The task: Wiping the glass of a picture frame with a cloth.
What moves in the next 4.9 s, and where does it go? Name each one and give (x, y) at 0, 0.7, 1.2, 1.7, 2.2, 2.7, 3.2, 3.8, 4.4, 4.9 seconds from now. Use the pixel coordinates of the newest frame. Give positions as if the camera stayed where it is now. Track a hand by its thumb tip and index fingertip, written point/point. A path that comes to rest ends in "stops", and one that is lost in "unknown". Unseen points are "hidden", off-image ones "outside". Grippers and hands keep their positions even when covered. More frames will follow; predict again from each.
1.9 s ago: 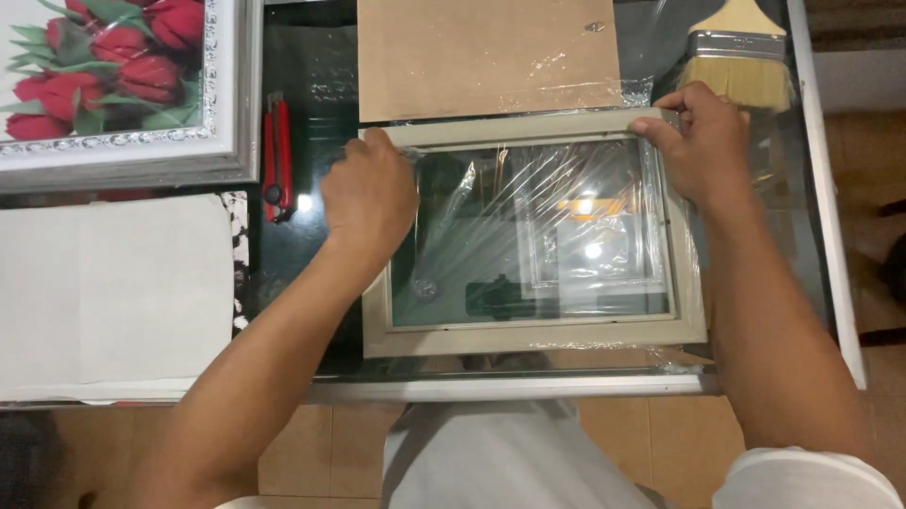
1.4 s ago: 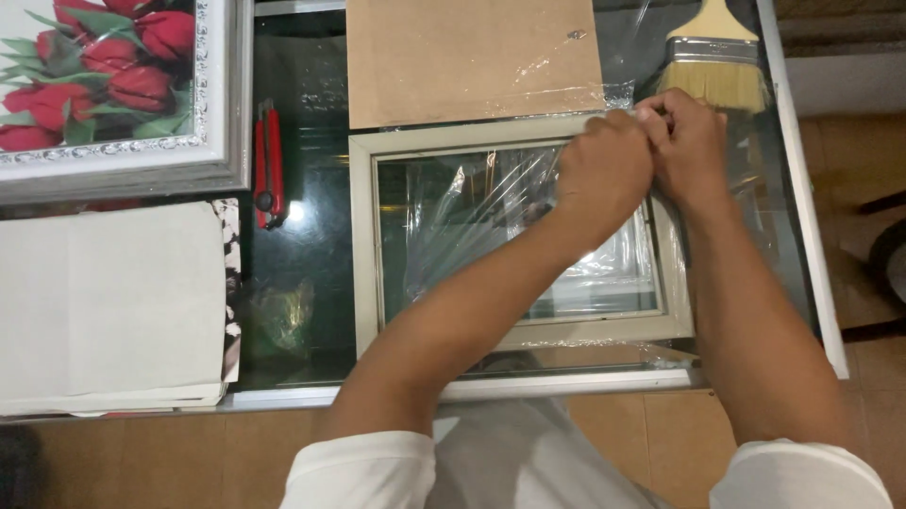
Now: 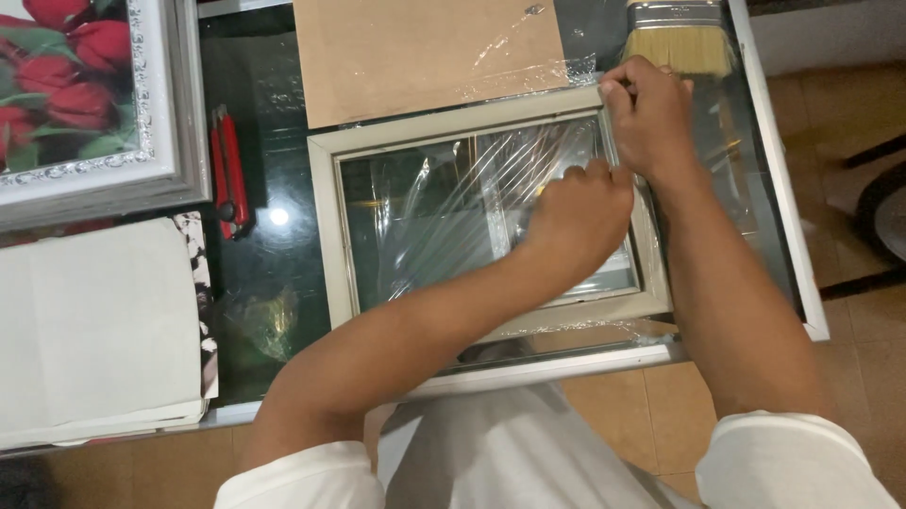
blue cloth: (529, 226) (399, 284) (599, 209) (359, 191) (540, 169) (373, 170) (492, 183) (416, 170) (384, 296) (382, 228)
left hand: (601, 200)/(602, 186) (372, 294)/(411, 288) (582, 212)/(579, 201) (341, 206)/(330, 196) (603, 122)/(596, 91) (358, 177)/(350, 172) (483, 169)/(471, 164) (299, 141)/(305, 133) (304, 140)/(303, 133) (314, 141)/(309, 137)
right hand: (607, 90)/(605, 91) (602, 89)/(601, 91) (607, 89)/(606, 90) (608, 86)/(604, 86) (612, 92)/(610, 89) (610, 91)/(606, 88) (495, 176)/(489, 121) (429, 189)/(428, 159) (400, 311)/(378, 290) (378, 247)/(375, 227)

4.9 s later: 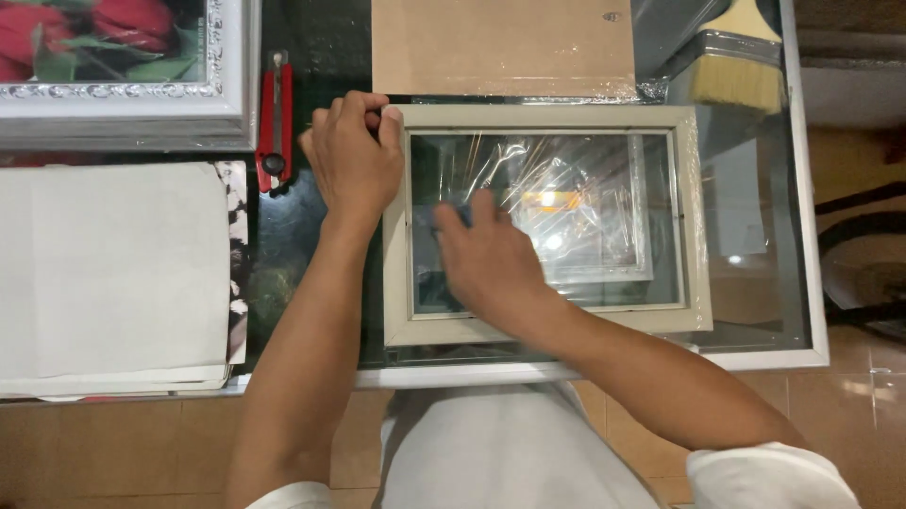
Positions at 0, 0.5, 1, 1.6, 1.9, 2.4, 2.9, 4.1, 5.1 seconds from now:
blue cloth: (456, 218) (614, 164) (443, 168) (459, 178) (595, 161) (429, 151) (640, 227) (537, 175) (439, 167)
left hand: (390, 114)/(383, 108) (395, 120)/(385, 114) (395, 120)/(385, 113) (393, 118)/(382, 112) (392, 118)/(385, 112) (392, 119)/(385, 113) (392, 121)/(387, 115) (399, 125)/(390, 117) (397, 131)/(392, 121)
right hand: (448, 237)/(448, 216) (616, 178)/(626, 161) (447, 188)/(453, 171) (446, 202)/(447, 182) (599, 178)/(599, 168) (435, 170)/(421, 150) (632, 236)/(631, 215) (533, 194)/(527, 168) (447, 185)/(422, 166)

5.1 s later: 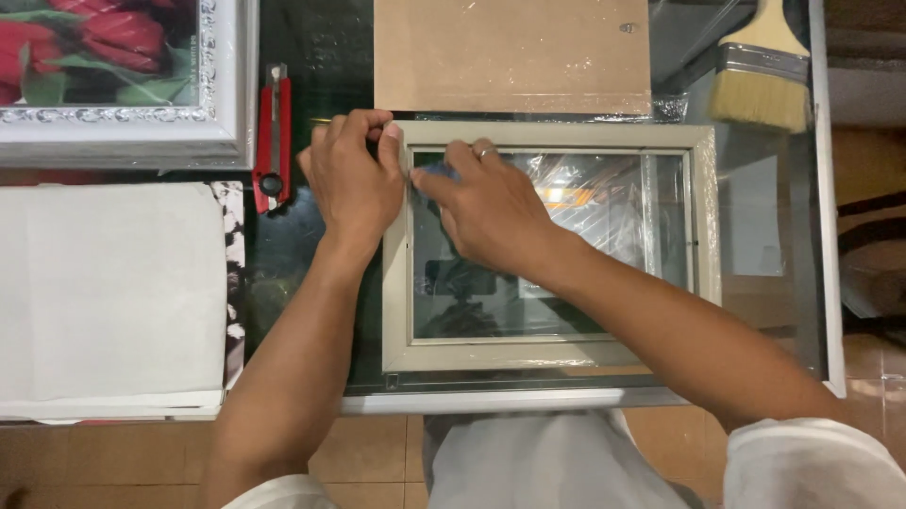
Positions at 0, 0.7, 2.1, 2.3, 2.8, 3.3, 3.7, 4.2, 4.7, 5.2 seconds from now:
blue cloth: (439, 175) (636, 257) (621, 171) (667, 156) (654, 306) (476, 237) (610, 184) (430, 192) (602, 172) (568, 170)
right hand: (447, 195)/(420, 174) (598, 287)/(622, 236) (616, 194)/(623, 158) (664, 172)/(672, 150) (671, 332)/(642, 303) (476, 258)/(454, 236) (601, 203)/(611, 168) (433, 212)/(414, 185) (583, 187)/(607, 151) (568, 184)/(571, 167)

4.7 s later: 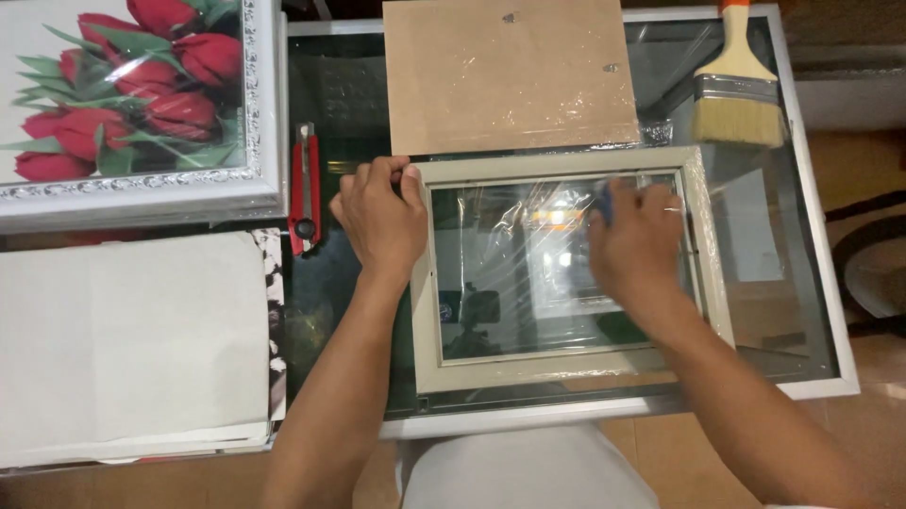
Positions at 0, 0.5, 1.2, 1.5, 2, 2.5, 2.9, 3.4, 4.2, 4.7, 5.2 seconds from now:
blue cloth: (606, 204) (575, 204) (475, 224) (659, 216) (520, 237) (501, 235) (661, 215) (443, 207) (459, 230) (648, 215) (463, 215)
right hand: (590, 218)/(609, 185) (576, 216)/(577, 201) (475, 245)/(477, 220) (650, 232)/(669, 215) (521, 257)/(525, 231) (497, 256)/(511, 232) (650, 227)/(667, 207) (444, 226)/(440, 208) (450, 259)/(458, 222) (640, 231)/(652, 205) (472, 236)/(457, 209)

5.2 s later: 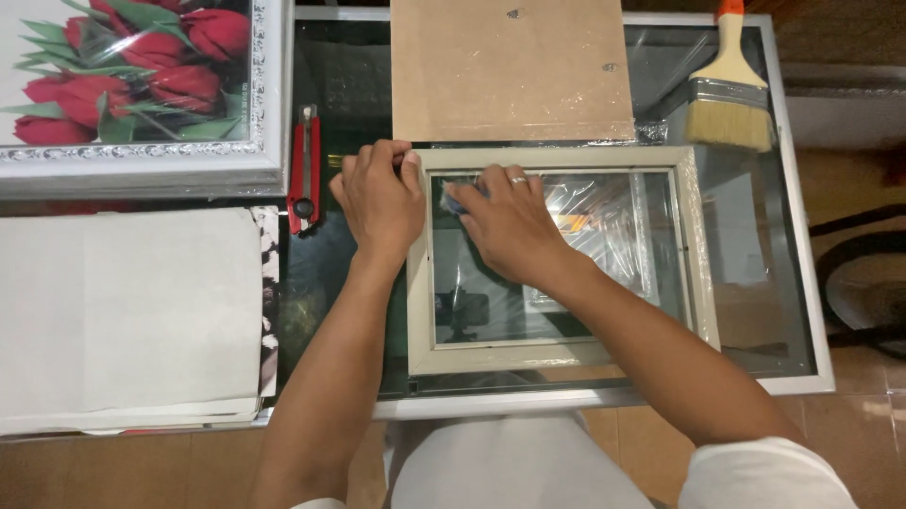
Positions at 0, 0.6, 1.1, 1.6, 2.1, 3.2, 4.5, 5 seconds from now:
blue cloth: (457, 198) (461, 236) (602, 243) (632, 266) (602, 190) (609, 296) (447, 190) (661, 200)
right hand: (466, 218)/(452, 192) (433, 272)/(446, 223) (578, 257)/(599, 221) (617, 287)/(629, 251) (592, 201)/(616, 190) (611, 319)/(592, 315) (458, 197)/(448, 192) (679, 208)/(667, 195)

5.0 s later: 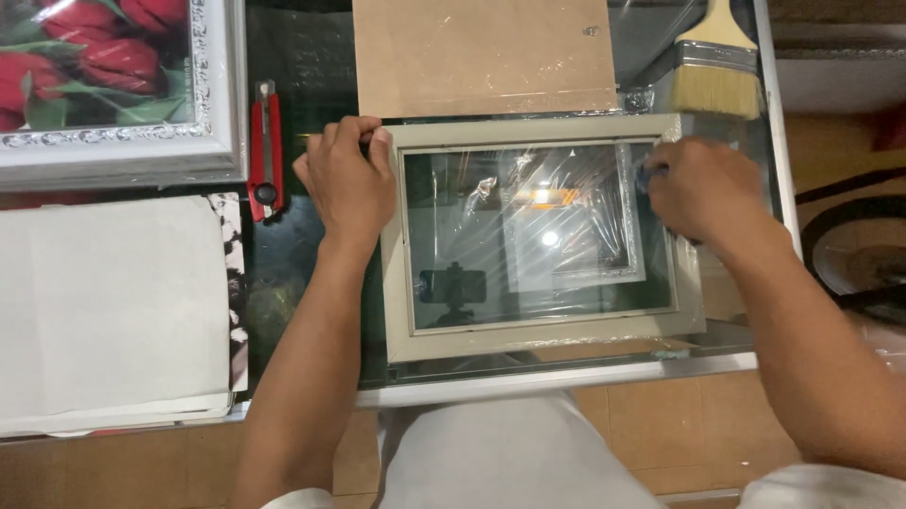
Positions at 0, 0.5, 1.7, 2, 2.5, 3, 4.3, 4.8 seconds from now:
blue cloth: (648, 177) (525, 259) (620, 214) (434, 195) (635, 171) (415, 167) (546, 180) (620, 198)
right hand: (666, 185)/(654, 171) (531, 270)/(525, 270) (610, 230)/(621, 205) (430, 223)/(432, 191) (622, 189)/(639, 166) (424, 185)/(412, 163) (530, 197)/(543, 158) (615, 214)/(625, 195)

